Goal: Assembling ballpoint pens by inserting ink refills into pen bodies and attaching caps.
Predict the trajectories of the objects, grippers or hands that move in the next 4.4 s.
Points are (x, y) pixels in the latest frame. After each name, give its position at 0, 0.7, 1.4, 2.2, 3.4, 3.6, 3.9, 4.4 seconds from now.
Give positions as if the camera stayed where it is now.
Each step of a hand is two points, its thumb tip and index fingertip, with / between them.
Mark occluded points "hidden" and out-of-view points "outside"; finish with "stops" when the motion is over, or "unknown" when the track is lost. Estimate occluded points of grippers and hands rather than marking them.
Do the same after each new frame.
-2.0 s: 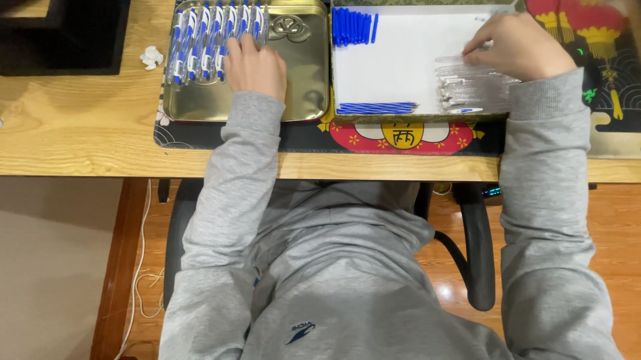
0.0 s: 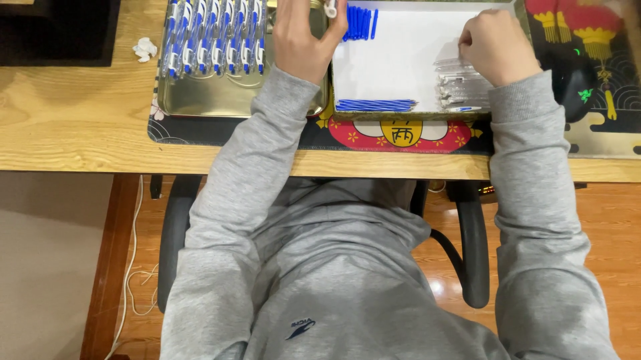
clear pen barrel with white clip: (330, 9) (369, 42) (372, 46) (363, 26) (359, 30) (359, 29) (357, 19) (361, 28)
thin blue ink refill: hidden hidden hidden hidden (374, 86) (394, 43) (400, 38) (426, 15)
left hand: (347, 3)/(337, 1) (378, 44)/(373, 37) (373, 45)/(372, 40) (370, 29)/(365, 15) (367, 34)/(367, 23) (367, 32)/(367, 28) (369, 23)/(363, 27) (377, 36)/(372, 27)
right hand: (473, 44)/(471, 51) (396, 43)/(396, 40) (395, 43)/(398, 37) (389, 79)/(389, 53) (391, 80)/(391, 82) (407, 45)/(407, 48) (402, 45)/(399, 41) (426, 17)/(433, 15)

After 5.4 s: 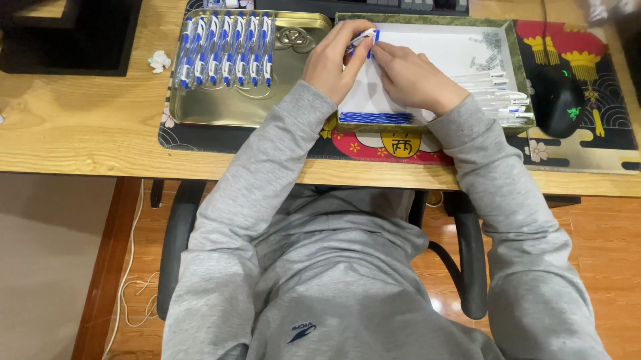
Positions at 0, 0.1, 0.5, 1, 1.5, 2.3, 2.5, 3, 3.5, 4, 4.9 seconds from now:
clear pen barrel with white clip: (360, 39) (358, 39) (362, 41) (363, 48) (361, 49) (354, 48) (355, 49) (358, 51) (356, 50) (359, 49) (288, 17)
blue pen plunger cap: (377, 37) (377, 38) (391, 43) (409, 51) (409, 26) (380, 40) (379, 41) (395, 38) (387, 38) (381, 42) hidden
left hand: (369, 40)/(374, 30) (369, 39)/(373, 30) (371, 42)/(374, 34) (375, 50)/(377, 41) (373, 50)/(371, 45) (372, 44)/(372, 38) (373, 46)/(373, 41) (373, 42)/(373, 41) (376, 44)/(377, 42) (379, 48)/(378, 44) outside
right hand: (382, 67)/(368, 45) (383, 68)/(375, 55) (392, 61)/(403, 71) (428, 58)/(423, 62) (406, 42)/(402, 40) (391, 38)/(380, 33) (390, 41)/(380, 37) (389, 38)/(391, 26) (392, 35)/(391, 24) (384, 45)/(382, 43) (424, 8)/(412, 12)

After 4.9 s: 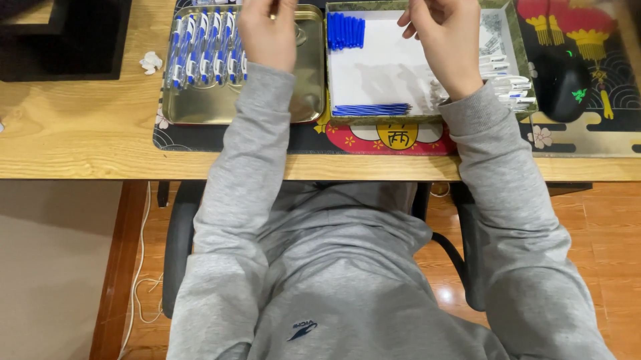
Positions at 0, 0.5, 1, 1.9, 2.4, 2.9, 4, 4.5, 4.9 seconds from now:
clear pen barrel with white clip: (273, 12) (287, 19) (296, 24) (275, 74) (275, 89) (267, 30) hidden (272, 25) (272, 25)
left hand: outside outside (292, 53)/(296, 36) (294, 95)/(291, 97) (291, 101)/(283, 101) (291, 46)/(276, 43) (331, 22)/outside (372, 27)/(374, 15) outside
right hand: outside (402, 9)/(388, 9) (392, 23)/(379, 22) (363, 73)/(353, 74) (364, 86)/(356, 90) (405, 65)/(405, 67) (433, 7)/(433, 6) outside outside

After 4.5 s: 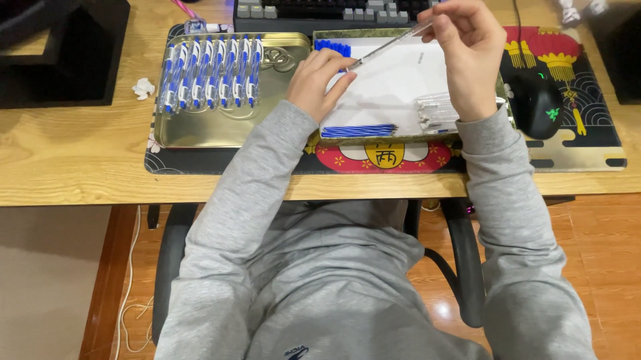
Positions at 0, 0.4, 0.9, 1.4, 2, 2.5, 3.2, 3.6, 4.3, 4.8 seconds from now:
clear pen barrel with white clip: (389, 44) (359, 38) (277, 27) (326, 65) (331, 69) (331, 76) (336, 70) stops
small metal spring: (420, 59) (420, 59) (420, 59) hidden hidden hidden (345, 66) (352, 63) hidden hidden
left hand: (351, 73)/(353, 61) (315, 37)/(317, 29) (293, 26)/(293, 18) (333, 64)/(330, 58) (337, 69)/(335, 66) (344, 76)/(335, 74) (351, 70)/(345, 67) (352, 71)/(346, 68) (342, 65)/(341, 59) (342, 67)/(341, 59)
right hand: (438, 16)/(436, 11) (403, 50)/(400, 39) (399, 86)/(396, 69) (400, 67)/(397, 60) (385, 66)/(388, 68) (379, 73)/(368, 69) (354, 63)/(352, 61) (356, 61)/(358, 63) (357, 100)/(358, 100) (362, 130)/(363, 131)

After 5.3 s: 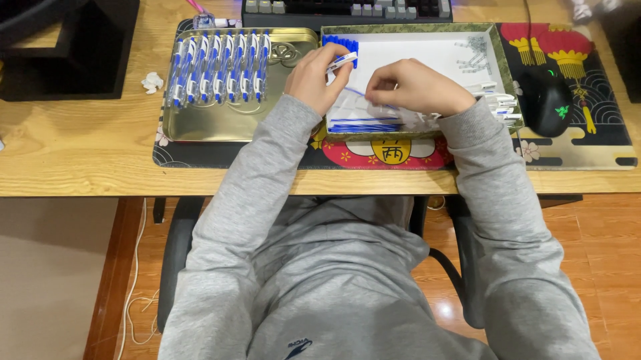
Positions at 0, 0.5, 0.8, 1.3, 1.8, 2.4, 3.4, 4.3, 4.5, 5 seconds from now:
clear pen barrel with white clip: (340, 63) (333, 51) (328, 46) (338, 63) (343, 71) (327, 59) (329, 62) (326, 66) (328, 67) (331, 68)
thin blue ink refill: (368, 97) (368, 65) (369, 52) (395, 35) (394, 34) (381, 33) hidden hidden hidden hidden
blue pen plunger cap: hidden hidden hidden (355, 55) (355, 55) (355, 55) (355, 55) (372, 59) (371, 60) (365, 63)
left hand: (347, 65)/(348, 57) (340, 52)/(340, 42) (336, 49)/(340, 37) (346, 63)/(355, 54) (357, 70)/(356, 69) (342, 52)/(342, 49) (346, 57)/(341, 55) (346, 60)/(341, 58) (347, 62)/(343, 60) (349, 64)/(347, 58)
right hand: (367, 91)/(368, 96) (371, 66)/(371, 72) (377, 56)/(375, 56) (389, 34)/outside (413, 11)/(418, 3) (407, 15)/(406, 19) (369, 84)/(361, 62) (380, 75)/(378, 79) (383, 76)/(383, 81) (372, 67)/(369, 50)

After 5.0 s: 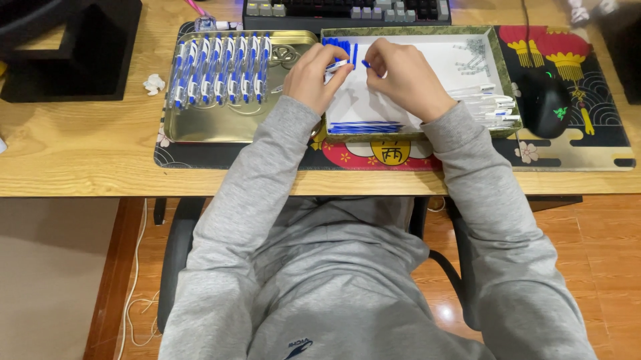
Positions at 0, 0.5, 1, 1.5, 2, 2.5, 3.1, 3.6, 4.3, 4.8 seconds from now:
clear pen barrel with white clip: (332, 69) (332, 65) (329, 63) (332, 64) (332, 76) (335, 58) (291, 31) (289, 66) (267, 55) (267, 55)
blue pen plunger cap: (366, 64) (366, 41) (361, 43) (358, 51) (360, 71) (336, 46) (304, 14) hidden hidden hidden
left hand: (349, 65)/(347, 59) (350, 58)/(351, 50) (347, 53)/(349, 50) (353, 59)/(354, 50) (365, 83)/(361, 68) (345, 56)/(341, 44) (301, 25)/(296, 16) (278, 79)/(281, 63) (275, 86)/(276, 96) (278, 81)/(274, 91)
right hand: (372, 69)/(369, 52) (369, 38)/(380, 31) (372, 37)/(367, 34) (361, 52)/(365, 49) (360, 77)/(365, 74) (368, 53)/(363, 51) (364, 60)/(358, 57) (363, 65)/(356, 64) (363, 67)/(358, 70) (385, 81)/(384, 75)

